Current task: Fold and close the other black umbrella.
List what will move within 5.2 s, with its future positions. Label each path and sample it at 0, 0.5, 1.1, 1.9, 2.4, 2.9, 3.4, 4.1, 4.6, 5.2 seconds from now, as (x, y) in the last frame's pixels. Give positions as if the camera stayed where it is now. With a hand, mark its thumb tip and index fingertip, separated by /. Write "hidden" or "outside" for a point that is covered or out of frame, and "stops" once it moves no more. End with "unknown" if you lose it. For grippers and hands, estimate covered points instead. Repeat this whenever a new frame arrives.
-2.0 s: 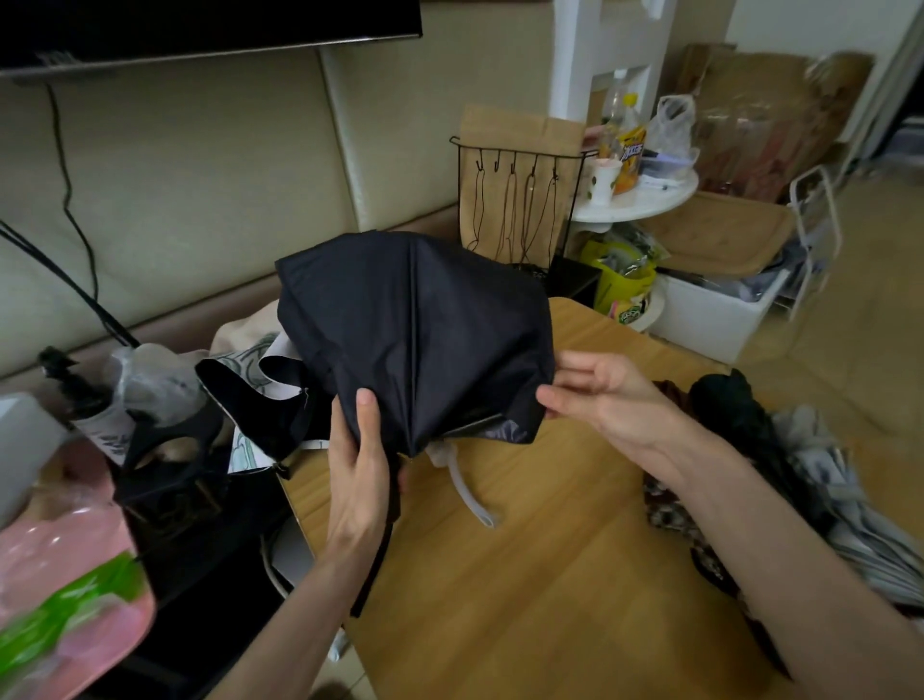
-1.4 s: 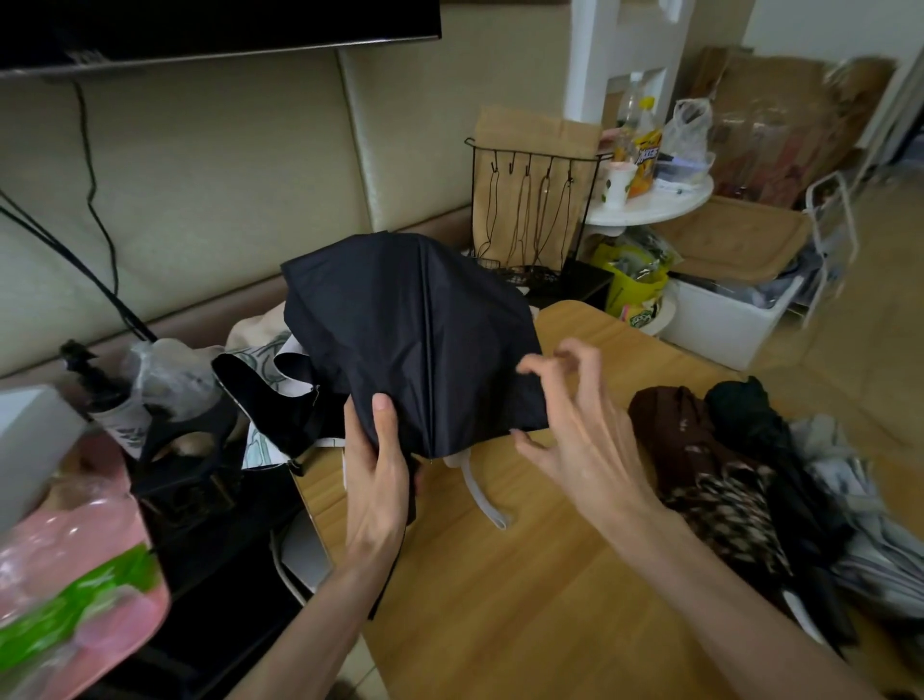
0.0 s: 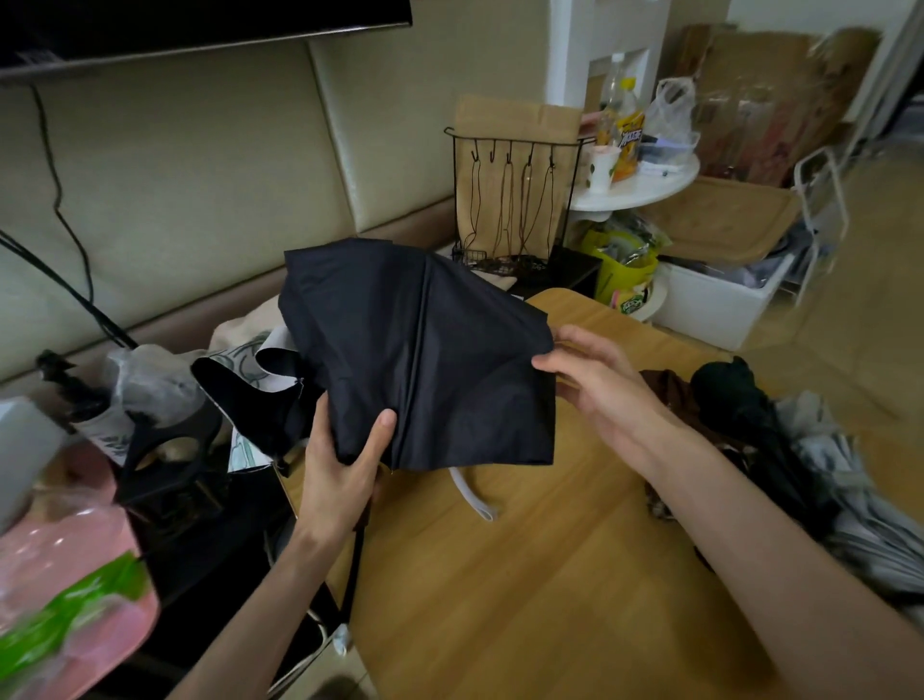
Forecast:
black folding umbrella: (416, 358) (422, 374) (420, 367) (417, 371) (415, 365) (409, 360) (386, 331) (358, 333) (389, 330) (381, 328)
left hand: (390, 416)/(361, 381) (394, 425)/(359, 383) (382, 428)/(355, 384) (376, 422)/(353, 381) (378, 413)/(352, 380) (456, 499)/(387, 372) (439, 432)/(325, 358) (386, 386)/(350, 362) (387, 395)/(356, 360) (401, 415)/(314, 349)
right hand: (530, 358)/(527, 339) (530, 366)/(508, 368) (540, 339)/(541, 336) (524, 336)/(508, 358) (528, 365)/(516, 363) (439, 277)/(442, 250) (444, 319)/(466, 341) (408, 258)/(392, 203) (411, 240)/(414, 213) (470, 204)/(490, 232)

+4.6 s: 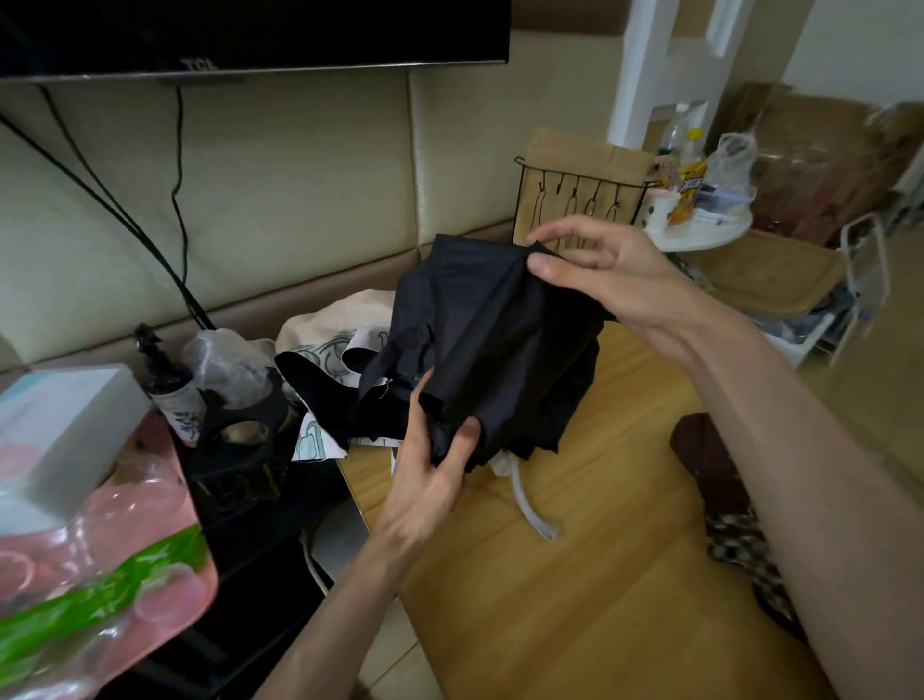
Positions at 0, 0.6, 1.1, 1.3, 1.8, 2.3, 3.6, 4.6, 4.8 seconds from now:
black folding umbrella: (491, 346) (482, 343) (486, 350) (484, 351) (473, 344) (467, 343) (492, 387) (492, 367) (484, 383)
left hand: (485, 407)/(445, 369) (498, 428)/(407, 355) (484, 442)/(404, 353) (484, 455)/(403, 348) (452, 406)/(385, 350) (510, 474)/(422, 366) (490, 418)/(487, 425) (502, 430)/(489, 471) (486, 424)/(490, 473)
right hand: (532, 267)/(530, 242) (590, 240)/(595, 267) (572, 325)/(568, 335) (591, 343)/(595, 352) (605, 335)/(605, 335) (528, 265)/(521, 236) (400, 363)/(409, 330) (447, 244)/(461, 256) (438, 276)/(455, 255)

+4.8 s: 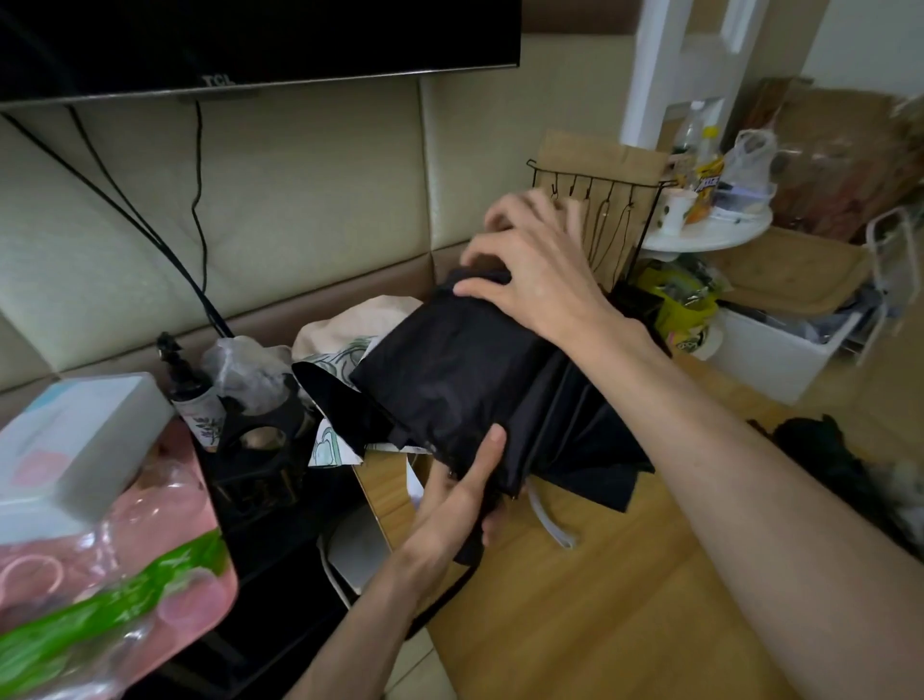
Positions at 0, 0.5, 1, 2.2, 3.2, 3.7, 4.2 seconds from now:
black folding umbrella: (498, 390) (473, 356) (529, 341) (509, 348) (518, 361) (522, 378) (506, 359)
left hand: (501, 431)/(506, 480) (470, 402)/(527, 462) (501, 428)/(429, 400) (444, 403)/(460, 416) (431, 402)/(422, 380) (413, 400)/(436, 394) (410, 399)/(432, 396)
right hand: (451, 282)/(468, 262) (490, 330)/(525, 314) (510, 323)/(570, 292) (611, 320)/(604, 308) (585, 339)/(579, 264) (615, 306)/(678, 370) (640, 332)/(648, 314)

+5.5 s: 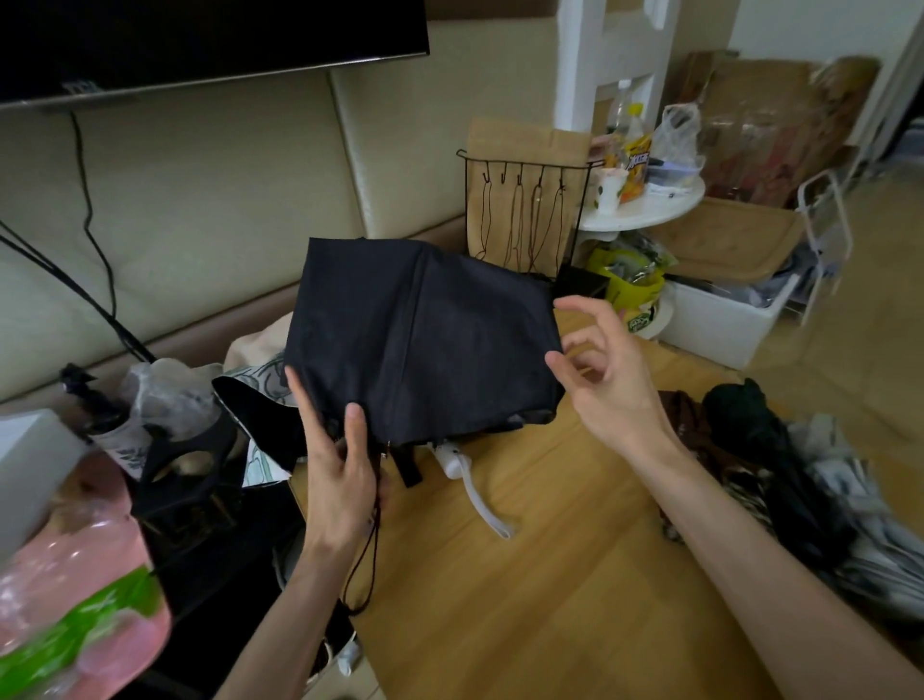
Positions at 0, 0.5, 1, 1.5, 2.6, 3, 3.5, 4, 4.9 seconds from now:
black folding umbrella: (416, 346) (479, 353) (475, 362) (469, 372) (440, 383) (426, 368) (413, 358) (443, 372) (434, 387)
left hand: (360, 397)/(281, 365) (458, 448)/(447, 407) (516, 450)/(421, 389) (488, 439)/(473, 483) (428, 436)/(372, 403) (419, 419)/(370, 392) (361, 395)/(345, 398) (416, 423)/(378, 406) (477, 493)/(432, 418)
right hand: (546, 356)/(558, 297) (448, 403)/(467, 379) (455, 422)/(472, 381) (463, 419)/(470, 382) (556, 386)/(570, 378) (498, 383)/(559, 333) (550, 346)/(533, 320) (574, 317)/(559, 307) (427, 273)/(401, 251)

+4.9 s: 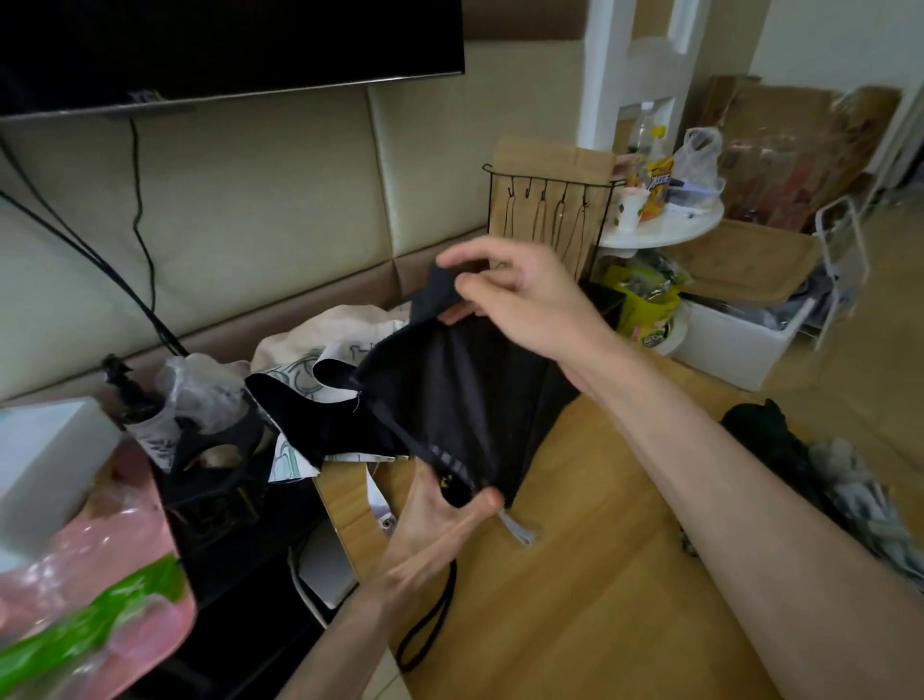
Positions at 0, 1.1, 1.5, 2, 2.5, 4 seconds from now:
black folding umbrella: (469, 393) (498, 399) (500, 397) (465, 362) (477, 388) (458, 367)
left hand: (512, 496)/(461, 422) (493, 453)/(426, 415) (479, 449)/(446, 387) (403, 410)/(379, 356) (407, 420)/(388, 364) (399, 403)/(369, 360)
right hand: (468, 284)/(445, 261) (478, 287)/(503, 307) (464, 276)/(482, 289) (571, 350)/(567, 315) (573, 385)/(564, 378) (580, 346)/(591, 310)

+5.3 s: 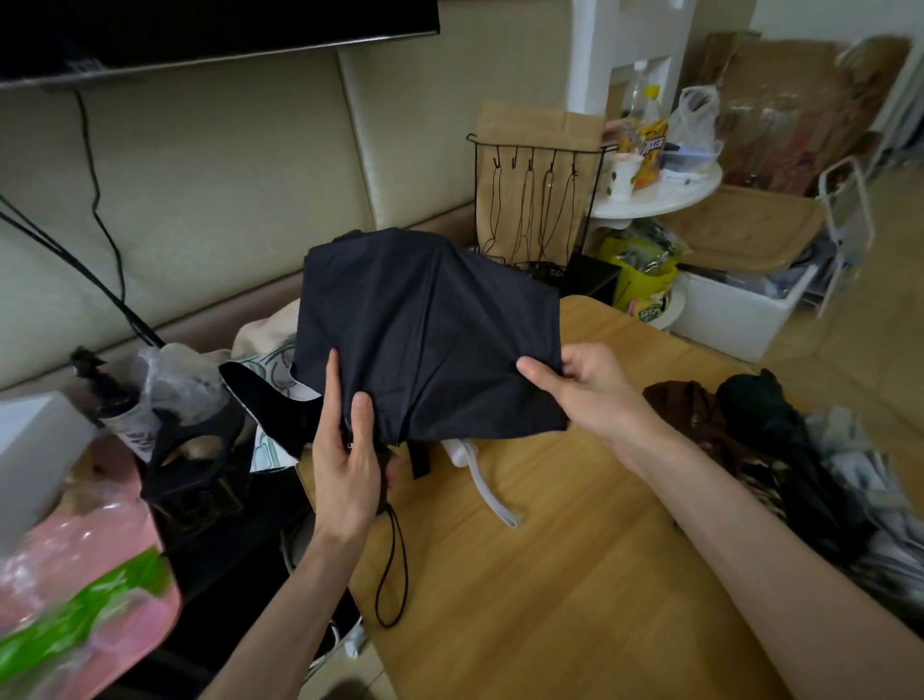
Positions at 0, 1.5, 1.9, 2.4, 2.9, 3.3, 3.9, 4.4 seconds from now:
left hand: (368, 389)/(330, 347) (454, 437)/(413, 378) (430, 419)/(405, 376) (435, 422)/(407, 373) (437, 424)/(414, 386) (440, 426)/(404, 375) (442, 427)/(390, 352) (422, 408)/(385, 373)
right hand: (522, 362)/(522, 378) (425, 256)/(439, 258) (445, 254)/(470, 239) (446, 301)/(474, 283) (432, 243)/(430, 243) (425, 236)/(425, 217) (403, 241)/(404, 229) (456, 268)/(465, 234)

